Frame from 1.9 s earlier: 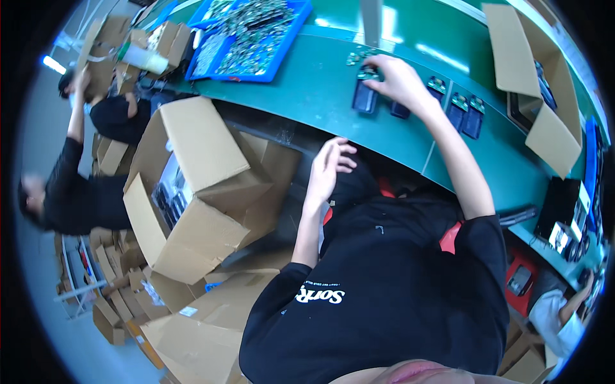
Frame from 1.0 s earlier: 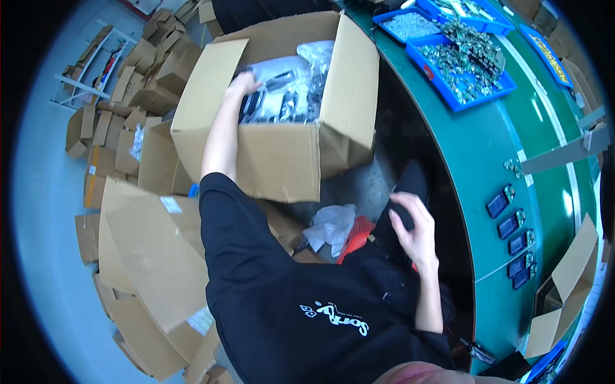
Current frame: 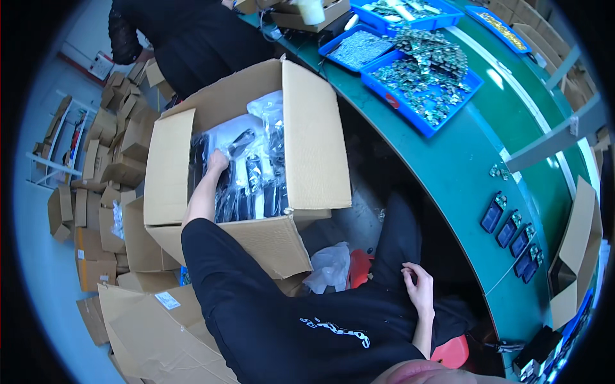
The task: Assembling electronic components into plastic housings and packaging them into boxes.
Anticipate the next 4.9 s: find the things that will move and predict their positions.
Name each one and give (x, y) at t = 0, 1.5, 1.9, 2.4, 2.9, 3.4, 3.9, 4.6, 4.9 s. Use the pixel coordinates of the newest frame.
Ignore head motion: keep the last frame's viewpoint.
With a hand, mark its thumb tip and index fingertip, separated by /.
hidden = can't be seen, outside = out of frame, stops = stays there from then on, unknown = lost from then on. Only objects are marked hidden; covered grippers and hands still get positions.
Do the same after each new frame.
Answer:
clear plastic bag of housings: (224, 175) (383, 92) (459, 151) (468, 138) (463, 140) (474, 135) (491, 127) (506, 123) (495, 148)
small clear plastic bag of housings: (240, 142) (341, 128) (418, 176) (426, 179) (426, 180) (424, 189) (424, 184) (425, 181) (452, 180)
left hand: (227, 155)/(219, 155) (335, 53)/(357, 56) (438, 125)/(450, 134) (456, 135)/(442, 126) (465, 152)/(438, 121) (468, 170)/(440, 117) (463, 163)/(450, 129) (460, 153)/(448, 126) (460, 137)/(455, 130)
right hand: (408, 271)/(407, 265) (444, 157)/(464, 111) (485, 163)/(487, 145) (495, 140)/(493, 145) (485, 149)/(485, 150) (494, 129)/(493, 127) (513, 119)/(508, 112) (531, 126)/(519, 112) (522, 150)/(512, 137)

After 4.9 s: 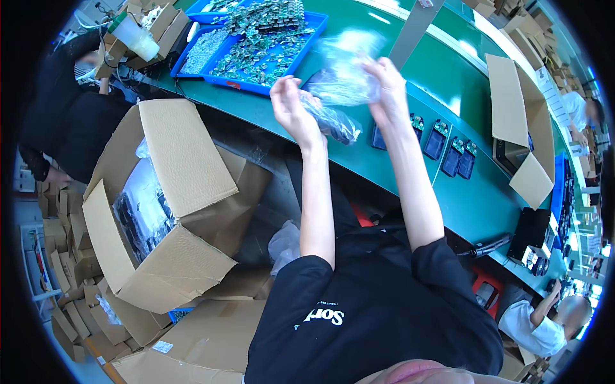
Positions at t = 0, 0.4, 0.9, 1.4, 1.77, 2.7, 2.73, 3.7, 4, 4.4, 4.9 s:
clear plastic bag of housings: (346, 69) (355, 159) (355, 127) (359, 99) (381, 102) (312, 281) (314, 278) hidden hidden hidden hidden
small clear plastic bag of housings: (332, 120) (325, 110) (331, 96) (345, 75) (388, 67) (312, 281) (314, 278) hidden hidden hidden hidden
large clear plastic bag of housings: hidden hidden hidden hidden hidden hidden hidden hidden (167, 199) (175, 190) (160, 170)
left hand: (294, 81)/(291, 77) (277, 94)/(288, 91) (340, 112)/(316, 92) (330, 115)/(310, 96) (331, 118)/(307, 95) (303, 269)/(302, 262) (305, 278)/(304, 272) (161, 213)/(169, 218) (156, 199)/(147, 199) (178, 166)/(170, 168) (157, 153)/(158, 145)
right hand: (374, 55)/(363, 50) (337, 119)/(341, 93) (342, 82)/(343, 76) (364, 48)/(358, 48) (416, 69)/(409, 71) (313, 270)/(297, 261) (315, 275)/(299, 266) (488, 346)/(510, 330) (460, 333)/(494, 323) (435, 349)/(492, 338) (435, 362)/(473, 354)

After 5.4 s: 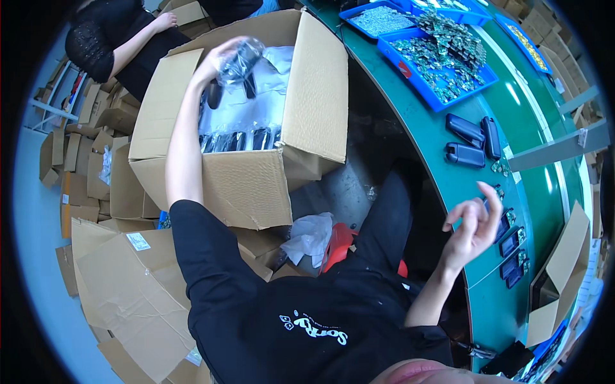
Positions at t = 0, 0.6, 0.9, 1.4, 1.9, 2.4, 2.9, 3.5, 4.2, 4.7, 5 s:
large clear plastic bag of housings: (235, 65) (345, 9) (455, 97) (471, 124) (484, 138) (487, 138) (476, 136) (481, 129) (494, 117) (519, 136) (566, 172)
stack of black plastic housings: hidden hidden hidden hidden hidden hidden hidden (479, 142) (484, 139) (493, 146) (497, 160)
left hand: (238, 48)/(244, 40) outside (445, 69)/(449, 58) (459, 110)/(448, 96) (490, 139)/(473, 98) (485, 186)/(494, 159) (477, 178)/(486, 154) (487, 161)/(492, 125) (487, 168)/(494, 115) (498, 162)/(503, 116) (498, 176)/(510, 143)
right hand: (477, 208)/(489, 182) (421, 111)/(431, 83) (478, 147)/(482, 119) (494, 140)/(498, 136) (502, 144)/(502, 144) (519, 143)/(517, 135) (510, 145)/(505, 135) (503, 141)/(502, 138) (526, 125)/(518, 123) (555, 135)/(547, 129) (589, 210)/(590, 193)

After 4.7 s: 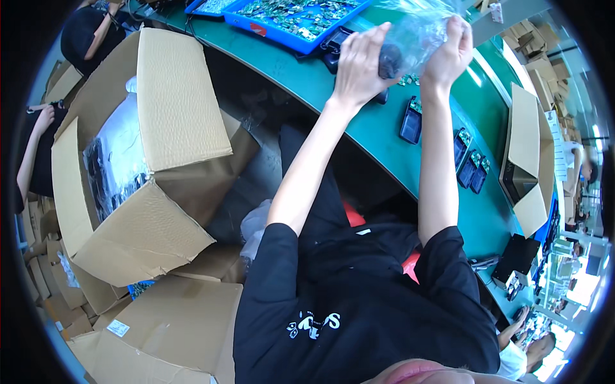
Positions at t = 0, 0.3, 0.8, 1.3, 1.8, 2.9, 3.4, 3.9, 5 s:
large clear plastic bag of housings: (415, 38) (488, 55) (492, 135) (368, 197) (281, 269) (270, 319) hidden hidden hidden
stack of black plastic housings: (388, 61) (400, 74) (400, 84) (379, 74) stops
left hand: (402, 75)/(385, 26) (409, 90)/(408, 50) (412, 104)/(415, 61) (370, 171)/(371, 140) (285, 273)/(287, 253) (287, 310)/(281, 314) (141, 102)/(134, 104) (195, 110)/(187, 102) (177, 147)/(176, 139)
right hand: (457, 21)/(445, 18) (535, 85)/(528, 67) (533, 168)/(531, 150) (374, 190)/(376, 171) (290, 269)/(273, 259) (300, 264)/(289, 259) (315, 229)/(307, 226) (315, 225)/(306, 223) (317, 222)/(310, 220)

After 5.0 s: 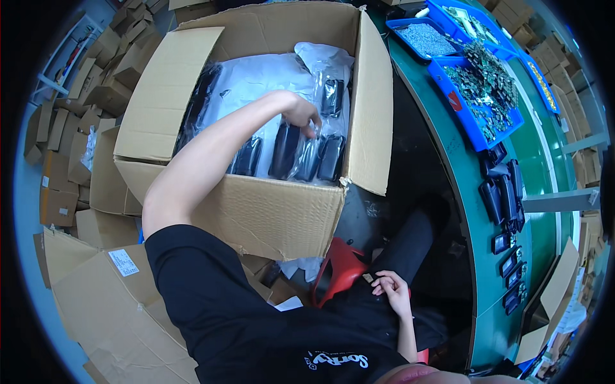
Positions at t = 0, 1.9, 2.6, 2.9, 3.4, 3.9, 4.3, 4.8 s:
clear plastic bag of housings: (303, 149) (521, 186) (515, 134) (522, 139) (526, 152) (523, 150) (531, 167) (562, 176)
left hand: (310, 138)/(307, 128) (517, 155)/(520, 164) (498, 114)/(496, 117) (521, 140)/(513, 117) (522, 175)/(533, 139) (517, 162)/(521, 142) (520, 182)/(527, 151) (532, 178)/(532, 144)
right hand: (383, 279)/(377, 274) (554, 194)/(546, 186) (545, 134)/(539, 132) (549, 138)/(541, 136) (552, 136)/(539, 134) (527, 159)/(534, 149) (544, 169)/(544, 156) (576, 185)/(580, 174)

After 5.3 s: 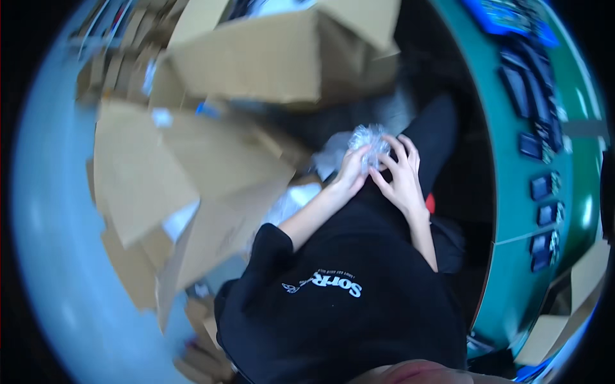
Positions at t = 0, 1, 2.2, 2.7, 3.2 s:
black plastic housing: hidden hidden (537, 84) (451, 116) (420, 115)
left hand: (361, 145)/(367, 140) (270, 216)/(264, 213) (525, 97)/(547, 80) (446, 121)/(451, 94) (411, 118)/(413, 94)
right hand: (384, 165)/(385, 153) (409, 218)/(408, 211) (557, 114)/(559, 107) outside outside

